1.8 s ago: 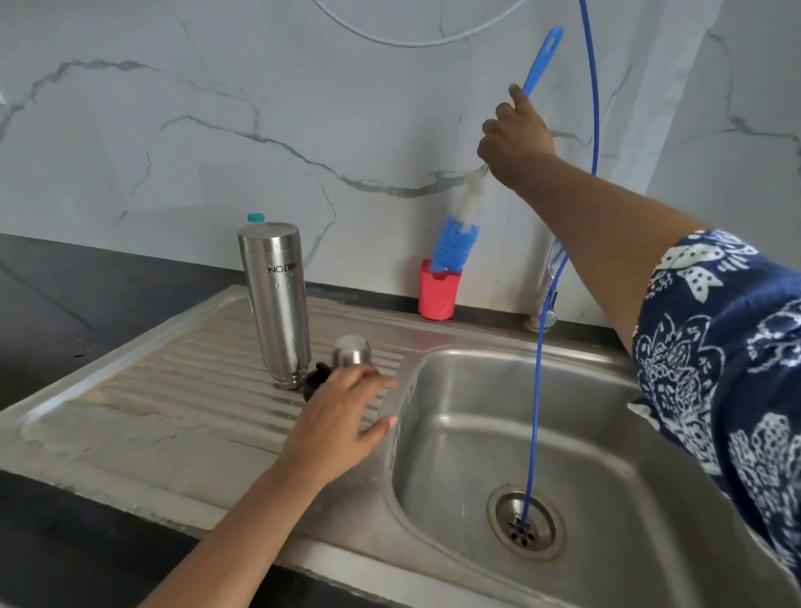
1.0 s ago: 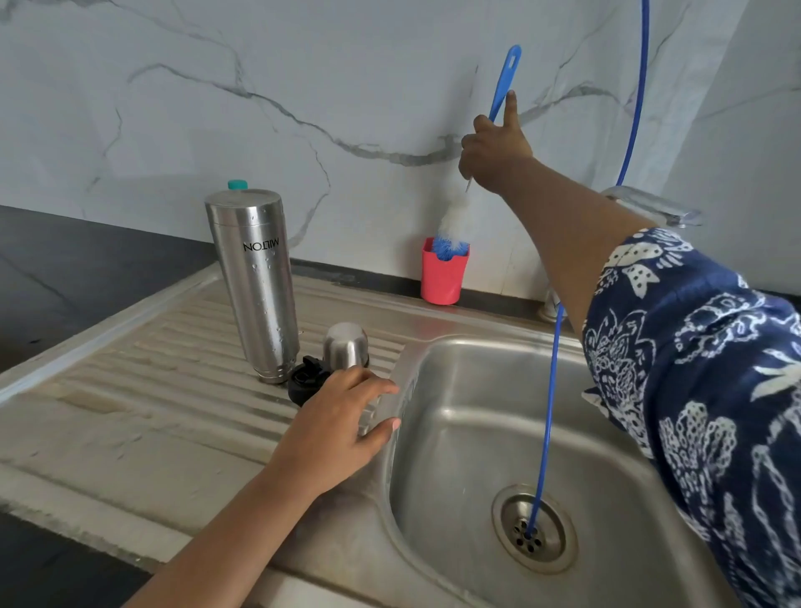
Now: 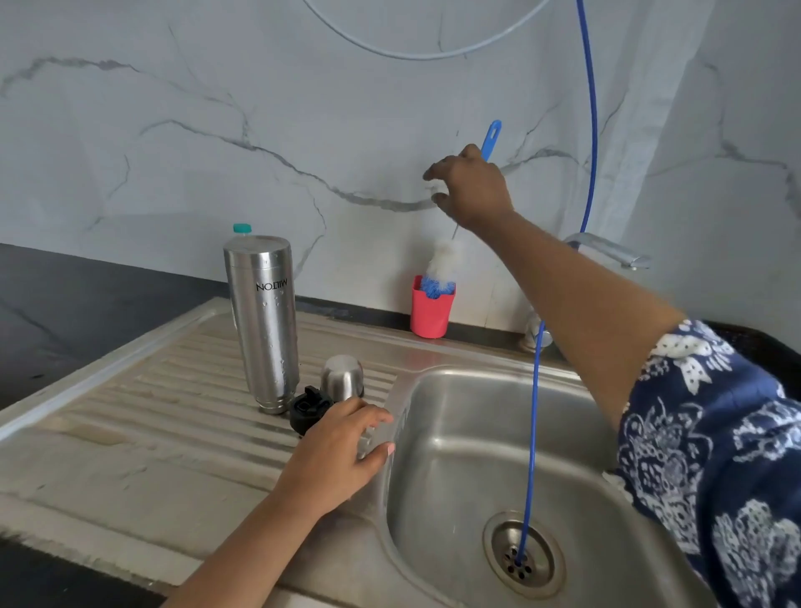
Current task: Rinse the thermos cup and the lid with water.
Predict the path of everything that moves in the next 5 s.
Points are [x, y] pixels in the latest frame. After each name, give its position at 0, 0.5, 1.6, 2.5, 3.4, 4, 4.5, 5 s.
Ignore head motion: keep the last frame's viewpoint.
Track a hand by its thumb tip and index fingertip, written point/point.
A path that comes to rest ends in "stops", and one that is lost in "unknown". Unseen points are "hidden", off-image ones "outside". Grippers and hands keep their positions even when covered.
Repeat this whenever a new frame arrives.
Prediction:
steel thermos flask: [265, 323] [265, 323] [451, 247] [497, 413] [474, 430] [529, 402] [542, 404] [550, 407]
left hand: [394, 443]/[397, 414] [292, 385]/[277, 386] [341, 410]/[323, 386] [464, 363]/[451, 352] [459, 367]/[452, 356] [497, 372]/[478, 371] [486, 401]/[484, 417] [491, 430]/[493, 446]
right hand: [442, 188]/[429, 170] [258, 242]/[271, 209] [532, 189]/[545, 204] [587, 377]/[585, 393] [522, 342]/[518, 339] [615, 410]/[590, 431] [611, 387]/[610, 402] [622, 380]/[619, 389]

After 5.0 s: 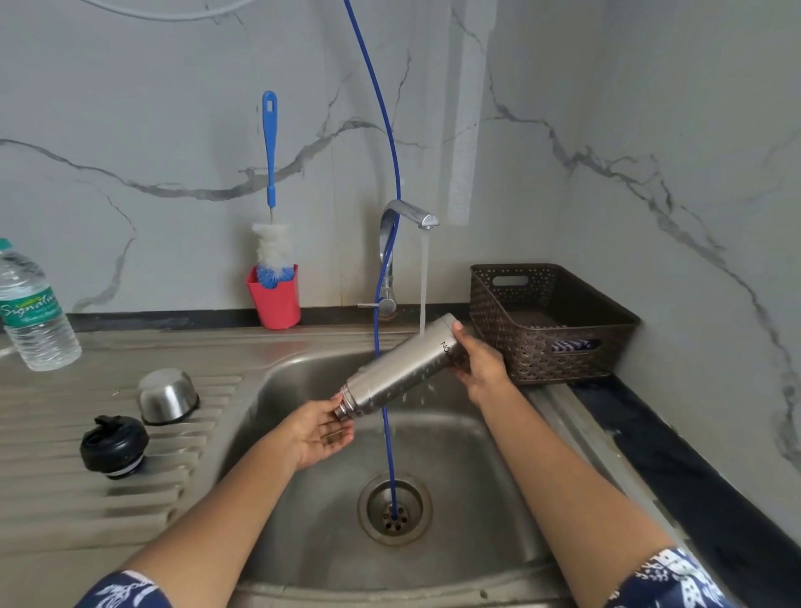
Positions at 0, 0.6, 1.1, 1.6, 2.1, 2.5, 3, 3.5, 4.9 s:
steel thermos flask: [400, 367] [402, 365] [369, 371] [382, 375] [385, 371] [381, 371] [373, 383] [441, 414] [375, 416]
left hand: [344, 404]/[352, 418] [349, 407]/[361, 419] [313, 411]/[327, 424] [317, 397]/[321, 401] [316, 382]/[317, 377] [311, 374]/[312, 372] [323, 360]/[315, 364] [396, 397]/[389, 385] [343, 486]/[340, 446]
right hand: [449, 329]/[453, 337] [449, 318]/[452, 322] [420, 330]/[423, 329] [434, 332]/[435, 352] [439, 361]/[444, 350] [428, 352]/[431, 363] [409, 421]/[412, 373] [407, 387]/[431, 387] [394, 359]/[405, 377]

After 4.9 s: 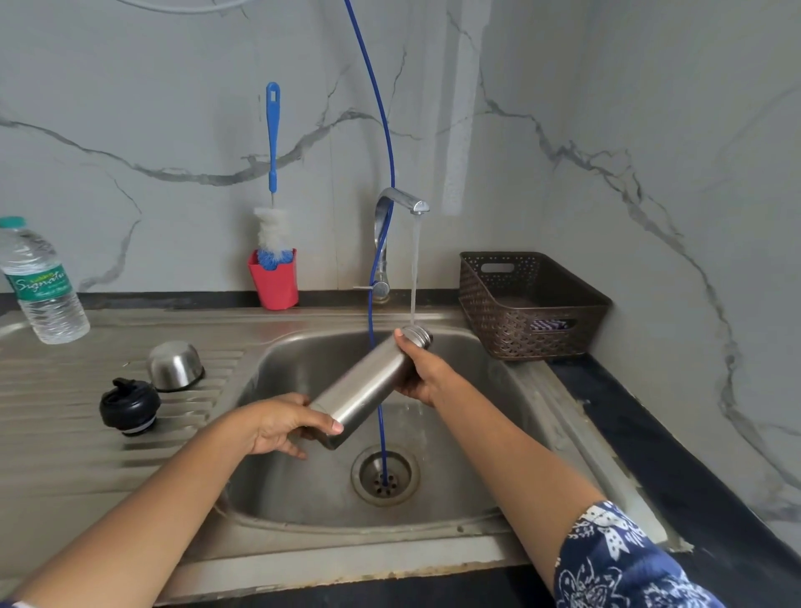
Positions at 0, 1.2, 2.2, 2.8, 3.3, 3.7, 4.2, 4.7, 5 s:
steel thermos flask: [368, 386] [414, 382] [423, 385] [430, 406] [423, 377] [401, 341] [420, 384] [409, 376] [416, 366]
left hand: [339, 441]/[336, 413] [323, 410]/[290, 369] [311, 425]/[261, 371] [308, 422]/[257, 375] stops
right hand: [386, 335]/[396, 354] [390, 350]/[418, 329] [397, 349]/[428, 320] [372, 390]/[379, 343] [385, 425]/[354, 380] [364, 398]/[345, 386] [389, 350]/[417, 330] [385, 342]/[406, 319] [394, 333]/[423, 309]

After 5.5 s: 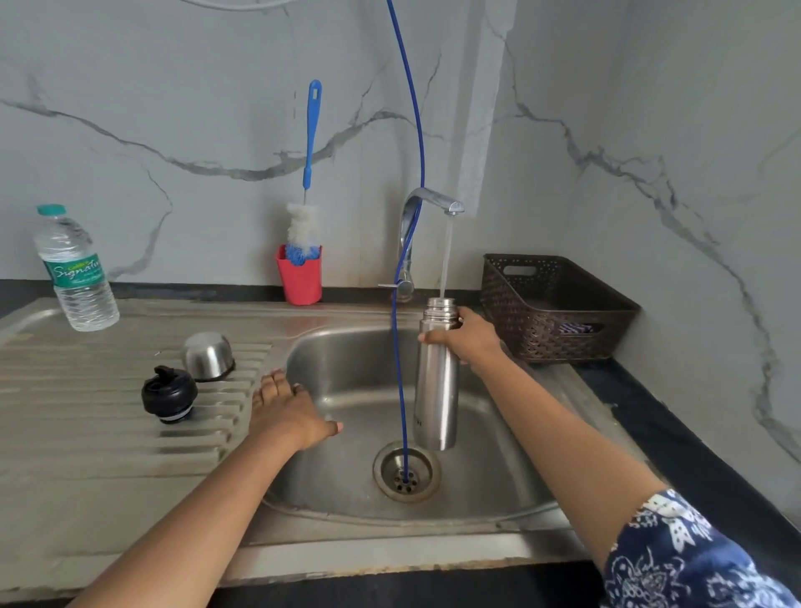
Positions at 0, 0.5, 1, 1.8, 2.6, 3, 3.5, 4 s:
steel thermos flask: [437, 375] [419, 425] [444, 430] [445, 360] [442, 331] [366, 277] [179, 264] [13, 247]
left hand: [341, 419]/[292, 372] [339, 412]/[294, 372] [339, 413]/[292, 373] [336, 414]/[290, 377] [335, 406]/[296, 376] [283, 331]/[298, 358] [44, 266]/[60, 285] outside
right hand: [418, 337]/[445, 314] [392, 365]/[416, 379] [374, 402]/[402, 399] [392, 396]/[375, 371] [373, 352]/[358, 291] [373, 229]/[399, 203] [244, 256]/[262, 211] [56, 337]/[78, 280]

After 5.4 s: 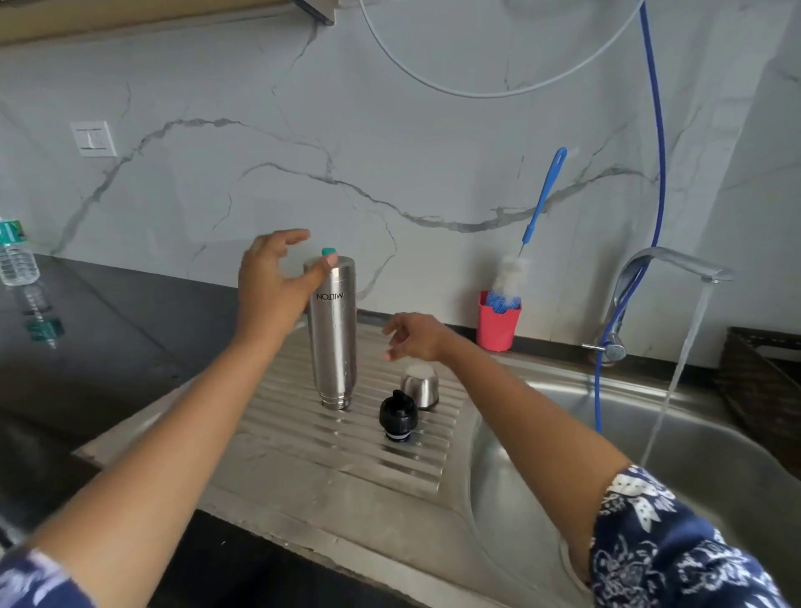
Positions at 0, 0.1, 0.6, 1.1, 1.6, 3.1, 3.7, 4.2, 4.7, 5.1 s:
steel cup-shaped thermos lid: [419, 386] [419, 386] [425, 376] [621, 439] [660, 436] [660, 418] [665, 423] [655, 432] [662, 431] [649, 462]
left hand: [332, 256]/[311, 234] [350, 298]/[345, 290] [394, 475]/[365, 430] [504, 441]/[497, 418] [649, 436]/[639, 424] [657, 421]/[639, 415] [646, 431]/[634, 410] [637, 437]/[626, 417] [645, 441]/[631, 420] [643, 433]/[622, 449]
right hand: [384, 361]/[386, 335] [406, 357]/[408, 335] [417, 385]/[430, 357] [615, 450]/[628, 429] [646, 434]/[665, 429] [678, 421]/[667, 427] [654, 446]/[669, 410] [646, 459]/[654, 420] [650, 457]/[659, 419] [650, 443]/[653, 468]

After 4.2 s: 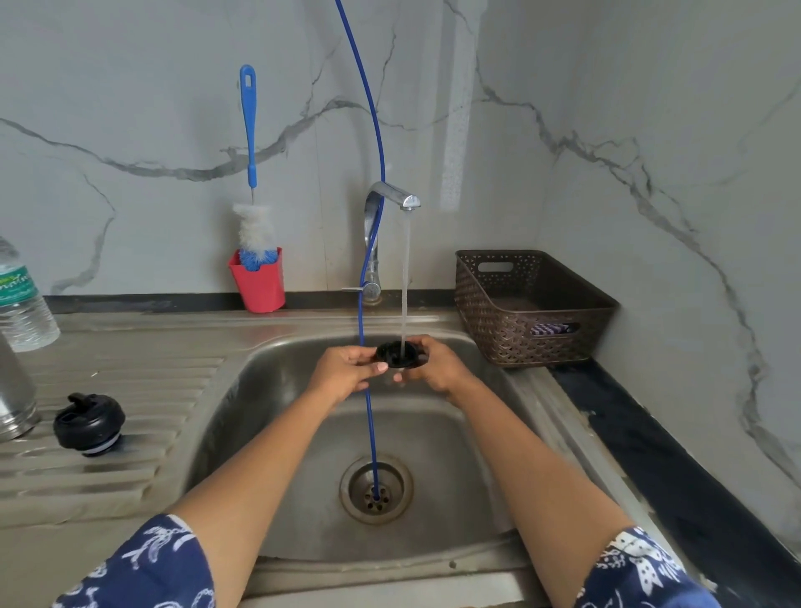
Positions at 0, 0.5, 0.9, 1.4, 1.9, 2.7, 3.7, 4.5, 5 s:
steel cup-shaped thermos lid: [400, 356] [406, 353] [391, 385] [396, 378] [408, 355] [400, 370] [380, 360] [277, 377] [176, 349]
left hand: [385, 366]/[380, 349] [391, 367]/[384, 351] [383, 361]/[371, 380] [386, 365]/[384, 364] [367, 374]/[350, 359] [393, 378]/[386, 359] [375, 360]/[368, 355] [198, 459]/[181, 454] [184, 466]/[189, 432]
right hand: [393, 383]/[404, 345] [397, 380]/[408, 344] [387, 368]/[399, 389] [385, 386]/[396, 377] [393, 377]/[413, 347] [402, 343]/[397, 379] [379, 340]/[382, 355] [261, 349]/[283, 345] [150, 334]/[178, 326]

